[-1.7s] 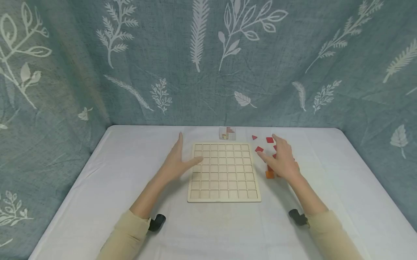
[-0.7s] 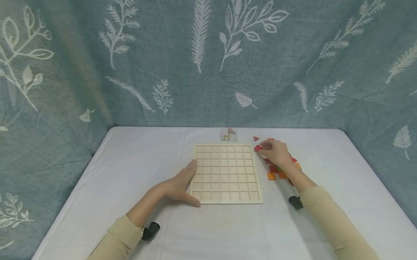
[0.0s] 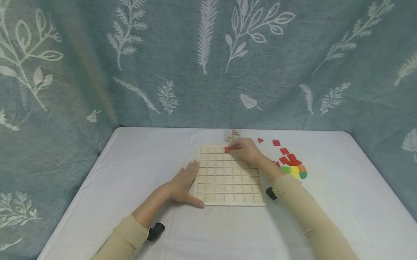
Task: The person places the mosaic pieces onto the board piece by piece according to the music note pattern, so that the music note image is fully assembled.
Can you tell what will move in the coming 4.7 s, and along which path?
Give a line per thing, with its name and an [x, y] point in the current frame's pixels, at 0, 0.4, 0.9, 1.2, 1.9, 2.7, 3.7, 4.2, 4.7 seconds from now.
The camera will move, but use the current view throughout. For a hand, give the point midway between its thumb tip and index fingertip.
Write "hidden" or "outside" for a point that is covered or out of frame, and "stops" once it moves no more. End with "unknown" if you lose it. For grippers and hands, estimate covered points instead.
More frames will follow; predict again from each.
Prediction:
red triangle tile: [260, 140] [260, 140] [260, 140] [260, 140] [243, 143] [235, 150] stops
red square tile: [284, 160] [284, 160] [284, 160] [284, 160] [284, 160] [284, 160] [284, 160] [283, 158] [259, 152]
right hand: [220, 150] [226, 145] [254, 140] [252, 141] [235, 145] [225, 150] [273, 155] [274, 158] [251, 153]

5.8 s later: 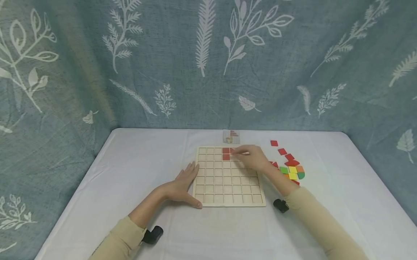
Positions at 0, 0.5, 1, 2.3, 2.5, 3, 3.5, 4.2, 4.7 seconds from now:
red square tile: [289, 157] [289, 156] [289, 155] [237, 157] stops
red triangle tile: [270, 163] [270, 163] [270, 163] [270, 163] [270, 163] [270, 163] [270, 163] [259, 156] [244, 157]
right hand: [225, 154] [272, 153] [280, 155] [228, 157] [227, 158] [249, 149] [261, 164] [249, 157] [233, 159]

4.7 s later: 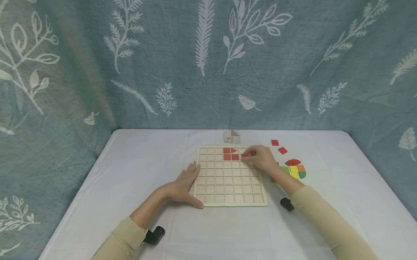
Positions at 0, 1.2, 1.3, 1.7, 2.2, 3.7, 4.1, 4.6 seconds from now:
red square tile: [283, 150] [283, 150] [283, 150] [282, 150] [280, 149] [227, 164] stops
right hand: [233, 157] [270, 148] [275, 150] [274, 151] [272, 150] [221, 164] [233, 156] [267, 146]

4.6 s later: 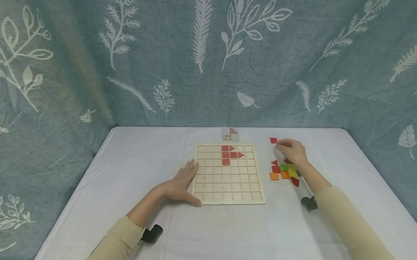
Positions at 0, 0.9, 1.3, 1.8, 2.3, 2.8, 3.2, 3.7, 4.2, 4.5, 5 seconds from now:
red square tile: [274, 140] [273, 140] [263, 143] [239, 160] [234, 162] stops
red square tile: [276, 169] [276, 169] [276, 169] [276, 169] [276, 169] [276, 169] [276, 169] [276, 169] [269, 164] [254, 163] [243, 162]
right hand: [266, 144] [265, 140] [255, 144] [232, 160] [227, 162] [247, 157] [270, 162] [266, 167] [260, 164] [246, 163] [234, 162]

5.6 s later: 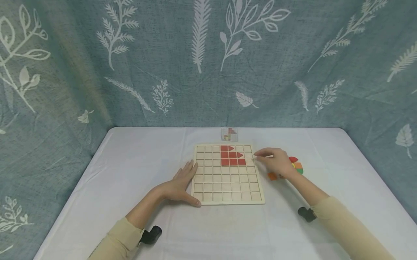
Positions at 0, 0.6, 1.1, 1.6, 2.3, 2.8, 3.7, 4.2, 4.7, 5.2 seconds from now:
red triangle tile: hidden [273, 161] [272, 161] [253, 160] [249, 161] stops
orange square tile: [272, 176] [272, 176] [272, 176] [272, 176] [272, 176] [272, 176] [270, 174] [248, 169] [228, 171] [225, 169]
right hand: [247, 156] [264, 161] [262, 161] [244, 162] [239, 161] [259, 163] [261, 172] [240, 169] [221, 170] [218, 169]

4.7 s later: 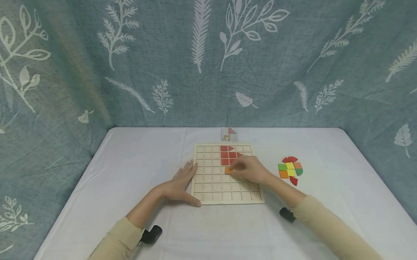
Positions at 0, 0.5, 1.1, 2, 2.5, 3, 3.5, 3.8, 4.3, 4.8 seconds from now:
light green square tile: [282, 167] [282, 167] [282, 166] [282, 166] [264, 164] [234, 176] [226, 177] stops
right hand: [221, 170] [218, 169] [258, 164] [271, 165] [254, 164] [226, 175] [218, 177] [219, 177] [248, 170] [275, 169]

